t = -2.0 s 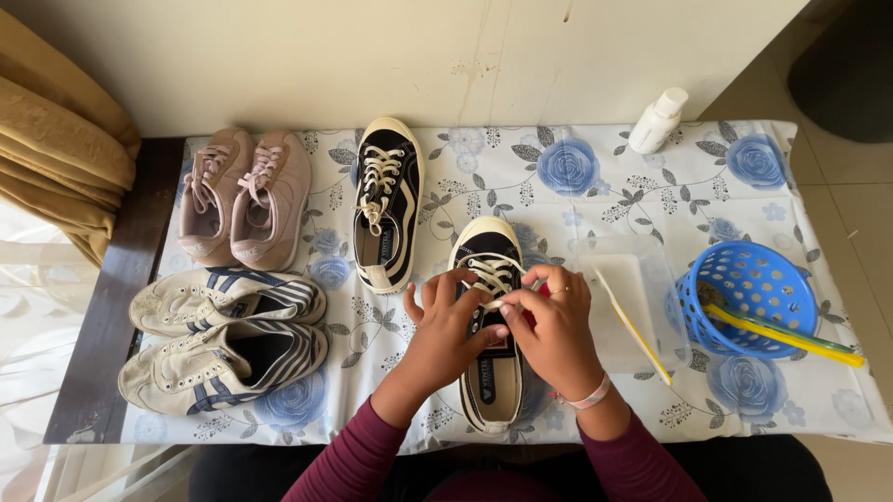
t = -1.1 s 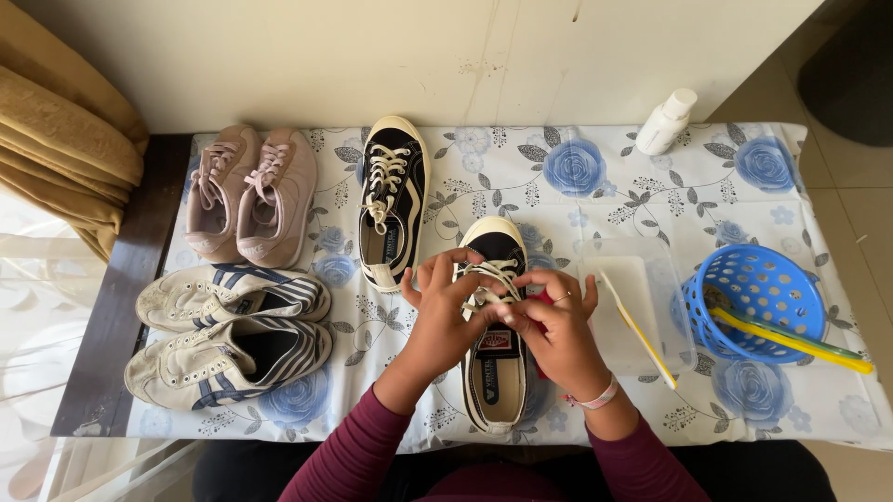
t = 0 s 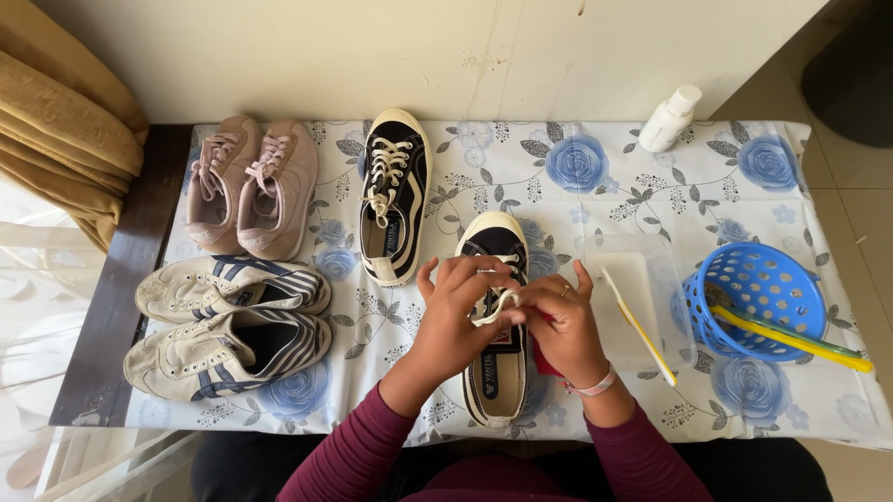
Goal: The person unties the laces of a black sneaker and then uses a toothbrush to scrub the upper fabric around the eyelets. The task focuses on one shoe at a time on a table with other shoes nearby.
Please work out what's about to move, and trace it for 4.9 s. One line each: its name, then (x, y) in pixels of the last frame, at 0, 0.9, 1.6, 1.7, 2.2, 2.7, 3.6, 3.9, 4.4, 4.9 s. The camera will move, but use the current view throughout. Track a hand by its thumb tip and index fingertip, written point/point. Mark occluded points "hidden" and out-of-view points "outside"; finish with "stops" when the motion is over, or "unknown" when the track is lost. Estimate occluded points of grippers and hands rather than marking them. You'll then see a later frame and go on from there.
cream shoelace of black sneaker: (497, 290) (486, 277) (482, 276) (480, 276) (485, 274) (483, 271) (490, 275) (494, 275) (495, 275) (506, 280)
left hand: (528, 318)/(519, 289) (505, 298)/(496, 300) (498, 299)/(488, 296) (484, 287)/(474, 293) (483, 276)/(482, 277) (501, 294)/(480, 282) (484, 320)/(489, 308) (495, 305)/(481, 307) (504, 300)/(488, 304) (520, 303)/(508, 294)
right hand: (506, 313)/(515, 307) (507, 317)/(500, 301) (497, 308)/(499, 308) (491, 309)/(493, 305) (519, 272)/(523, 268) (503, 311)/(502, 302) (508, 302)/(511, 307) (518, 291)/(519, 301) (508, 306)/(527, 300) (514, 304)/(514, 310)

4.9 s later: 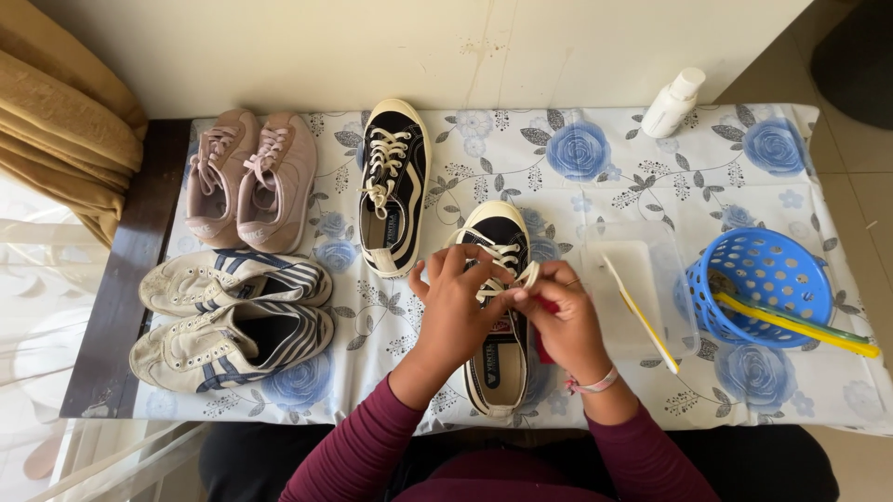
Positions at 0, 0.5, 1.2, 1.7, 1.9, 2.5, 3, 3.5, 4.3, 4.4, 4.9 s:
left hand: (520, 292)/(508, 283) (519, 292)/(507, 295) (515, 305)/(509, 293) (514, 287)/(507, 293) (516, 288)/(510, 289) (479, 304)/(496, 284) (478, 311)/(486, 303) (484, 294)/(497, 273) (491, 301)/(488, 283) (486, 294)/(488, 283) (480, 290)/(487, 278)
right hand: (514, 293)/(515, 299) (536, 278)/(523, 274) (529, 282)/(526, 283) (498, 302)/(497, 281) (501, 291)/(497, 289) (525, 284)/(523, 266) (530, 275)/(526, 234) (527, 280)/(514, 266) (512, 317)/(518, 259) (514, 316)/(516, 260) (519, 316)/(520, 262)

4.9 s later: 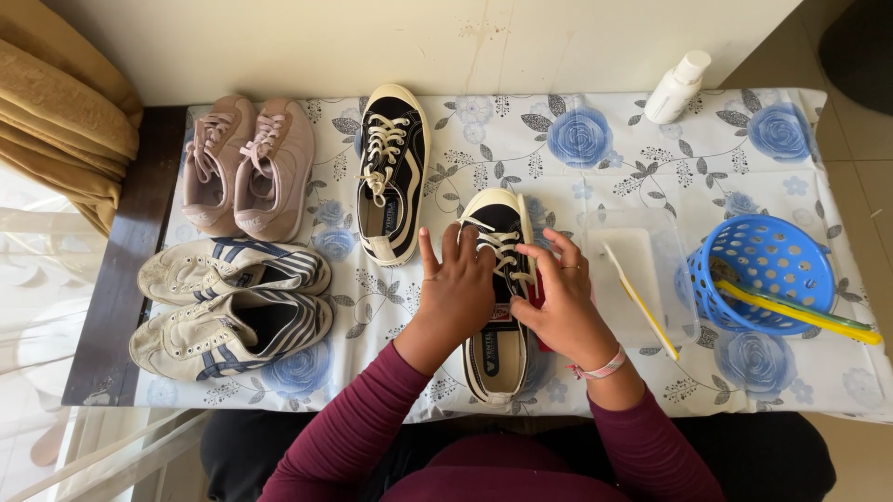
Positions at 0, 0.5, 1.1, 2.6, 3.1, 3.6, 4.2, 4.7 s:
left hand: (478, 278)/(484, 266) (497, 296)/(493, 276) (494, 267)/(491, 270) (501, 260)/(489, 268) (485, 244)/(479, 257) (497, 248)/(496, 267) (515, 262)/(497, 227) (508, 264)/(491, 273)
right hand: (517, 304)/(518, 250) (513, 305)/(512, 252) (519, 305)/(511, 253) (506, 268)/(501, 270) (506, 265)/(490, 267) (509, 257)/(502, 244) (523, 234)/(522, 225) (522, 224)/(519, 205)

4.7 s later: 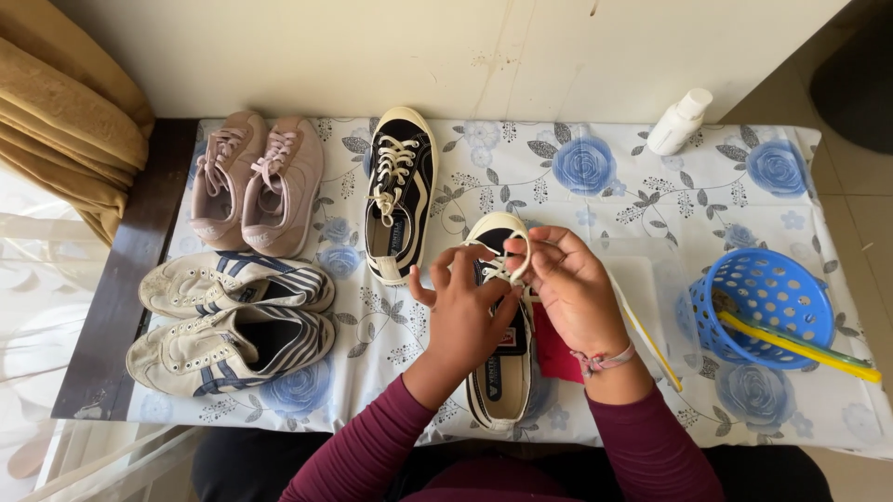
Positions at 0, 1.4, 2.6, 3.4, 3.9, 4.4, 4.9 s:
cream shoelace of black sneaker: (509, 266) (494, 272) (485, 278) (494, 273) (500, 269) stops
left hand: (517, 290)/(500, 299) (495, 277)/(493, 285) (495, 267)/(479, 279) (464, 301)/(463, 291) (479, 312)/(492, 290) (486, 309)/(503, 290) (509, 293)/(498, 303)
right hand: (534, 252)/(531, 233) (523, 270)/(503, 259) (497, 296)/(496, 278) (515, 300)/(511, 294) (519, 283)/(516, 292) (513, 291)/(517, 305) (534, 272)/(527, 274)

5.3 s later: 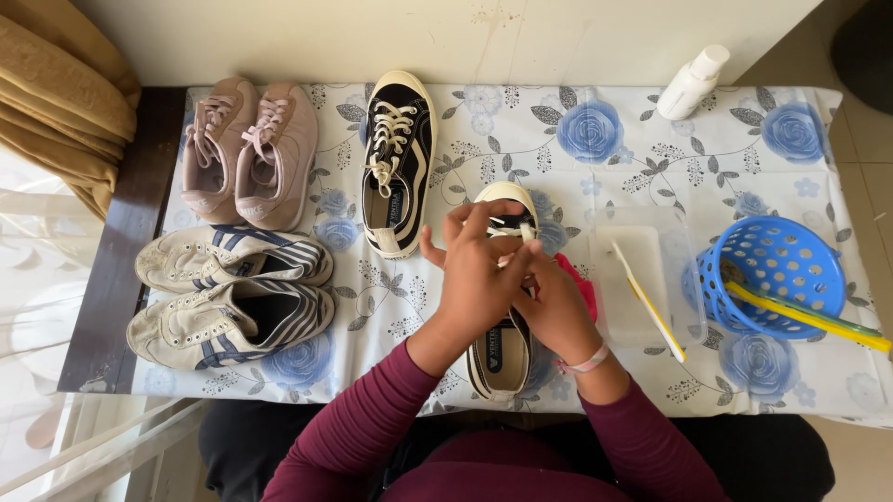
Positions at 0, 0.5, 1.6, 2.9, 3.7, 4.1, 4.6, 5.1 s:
left hand: (537, 247)/(524, 266) (518, 282)/(512, 266) (528, 265)/(519, 238) (527, 271)/(517, 255) (592, 319)/(583, 278) (629, 353)/(627, 299) (620, 353)/(612, 339) (621, 360)/(610, 277)
right hand: (501, 277)/(503, 265) (545, 243)/(536, 250) (532, 244)/(527, 243) (539, 227)/(546, 208) (599, 273)/(596, 244) (641, 293)/(640, 263) (649, 320)/(640, 282) (659, 337)/(644, 292)

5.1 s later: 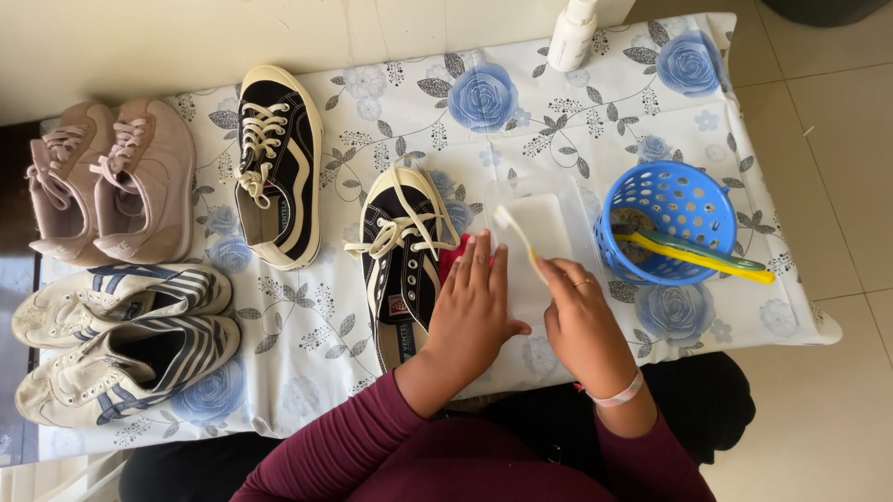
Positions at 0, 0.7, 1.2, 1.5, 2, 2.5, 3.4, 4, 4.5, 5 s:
yellow and white toothbrush: (539, 265) (529, 263) (536, 260) (534, 261) (528, 266) (528, 264) (530, 261) (504, 268) (459, 285) (457, 287)
left hand: (528, 332)/(502, 251) (529, 334)/(500, 258) (528, 332)/(499, 257) (527, 334)/(498, 258) (527, 334)/(498, 257) (528, 334)/(499, 259) (529, 331)/(500, 258) (438, 328)/(387, 277) (424, 336)/(401, 293) (413, 328)/(409, 300)
right hand: (558, 303)/(536, 261) (554, 312)/(528, 267) (559, 308)/(535, 258) (557, 309)/(533, 258) (552, 315)/(522, 268) (552, 312)/(524, 266) (553, 306)/(523, 260) (511, 314)/(511, 255) (486, 321)/(459, 278) (490, 330)/(460, 289)

